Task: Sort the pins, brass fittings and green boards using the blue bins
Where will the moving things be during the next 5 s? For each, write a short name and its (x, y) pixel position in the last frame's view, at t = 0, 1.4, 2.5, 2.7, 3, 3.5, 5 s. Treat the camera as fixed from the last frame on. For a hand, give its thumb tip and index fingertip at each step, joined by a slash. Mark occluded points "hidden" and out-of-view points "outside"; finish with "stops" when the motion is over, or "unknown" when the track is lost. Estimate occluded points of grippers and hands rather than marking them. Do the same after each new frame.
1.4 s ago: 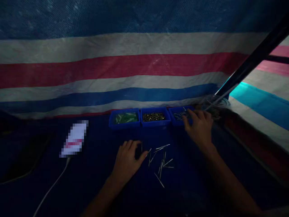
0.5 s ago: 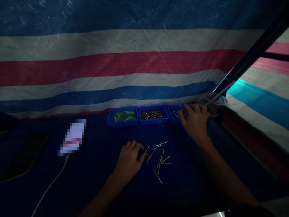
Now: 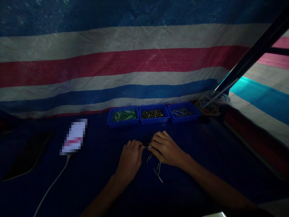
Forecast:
left hand: (142, 146)/(143, 150) (151, 157)/(151, 157) (153, 150)/(151, 149) (152, 146)/(151, 148) (151, 144)/(150, 149) (154, 176)/(151, 169) (152, 139)/(153, 141)
right hand: (149, 149)/(152, 149) (166, 132)/(167, 124) (187, 112)/(197, 102) (171, 133)/(172, 125) (157, 146)/(157, 146) (186, 111)/(192, 103) (167, 128)/(167, 130)

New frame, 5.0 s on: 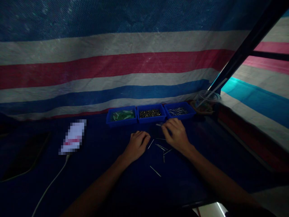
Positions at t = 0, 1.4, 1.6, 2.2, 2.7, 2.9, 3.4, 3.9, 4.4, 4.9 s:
thin metal pin: hidden (167, 148) (167, 148) (167, 148) (167, 148) (167, 148) (167, 148) (167, 148) (167, 148) (158, 139)
left hand: (149, 137)/(150, 139) (151, 142)/(154, 140) (151, 143)/(151, 143) (155, 151)/(153, 147) (151, 140)/(149, 144) (150, 139)/(150, 143) (152, 137)/(152, 141) (155, 138)/(155, 138) (158, 136)/(156, 137) (155, 135)/(155, 138)
right hand: (163, 125)/(163, 128) (171, 119)/(171, 117) (168, 123)/(172, 116) (172, 115)/(178, 108) (154, 143)/(155, 143) (155, 142)/(156, 140) (169, 119)/(167, 118) (161, 138)/(161, 134) (170, 119)/(168, 118) (160, 137)/(159, 134)

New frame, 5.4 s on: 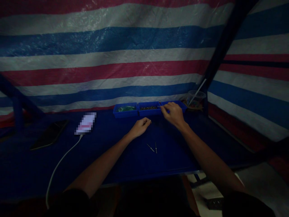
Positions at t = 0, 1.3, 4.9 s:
thin metal pin: (156, 148) (161, 149) hidden
left hand: (150, 121)/(151, 124) (156, 146)/(158, 139) (155, 118)/(154, 110)
right hand: (161, 108)/(162, 109) (169, 113)/(172, 110) unknown

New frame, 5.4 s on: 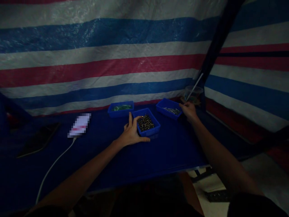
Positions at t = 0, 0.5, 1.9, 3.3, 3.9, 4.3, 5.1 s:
blue plastic bin: (146, 122) (151, 119) (150, 119) hidden (139, 120) (137, 122) (135, 120)
blue plastic bin: (169, 109) hidden (165, 109) (158, 113) (155, 112) (155, 110) (155, 110)
left hand: (148, 142)/(141, 118) (144, 134)/(149, 113) (147, 133)/(144, 113) unknown

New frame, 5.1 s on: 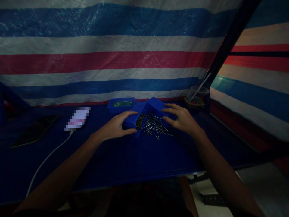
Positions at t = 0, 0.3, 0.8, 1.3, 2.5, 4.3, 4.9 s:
blue plastic bin: (135, 118) (137, 116) (137, 116) (136, 116) (134, 107) (152, 100) (151, 105)
blue plastic bin: (158, 108) (159, 108) (159, 111) (158, 111) (161, 111) (176, 106) (178, 107)
right hand: (164, 118)/(161, 111) (164, 117)/(161, 110) (164, 116)/(162, 109) (164, 115)/(162, 109) (168, 114)/(165, 103) (185, 100)/(186, 100) (162, 124)/(165, 115)

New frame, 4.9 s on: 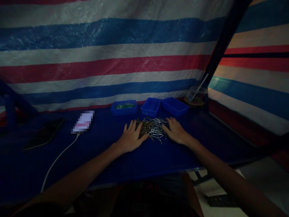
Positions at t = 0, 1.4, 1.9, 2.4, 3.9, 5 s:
blue plastic bin: (124, 108) (127, 112) (150, 108) (117, 103) (120, 110) (120, 110)
blue plastic bin: (175, 107) (175, 107) (175, 107) (175, 107) (175, 107) (169, 107)
green boards in clear bags: (125, 106) (129, 112) (149, 131) (149, 128) stops
left hand: (147, 137)/(142, 123) (122, 116)/(119, 109) (136, 125)/(140, 128) (112, 111)/(107, 110) (138, 110)/(141, 104) (142, 112)/(141, 109)
right hand: (163, 125)/(166, 116) (159, 112)/(159, 107) (155, 107)/(154, 107) (152, 113)/(155, 106) (160, 110)/(162, 101) (170, 106)/(170, 105)

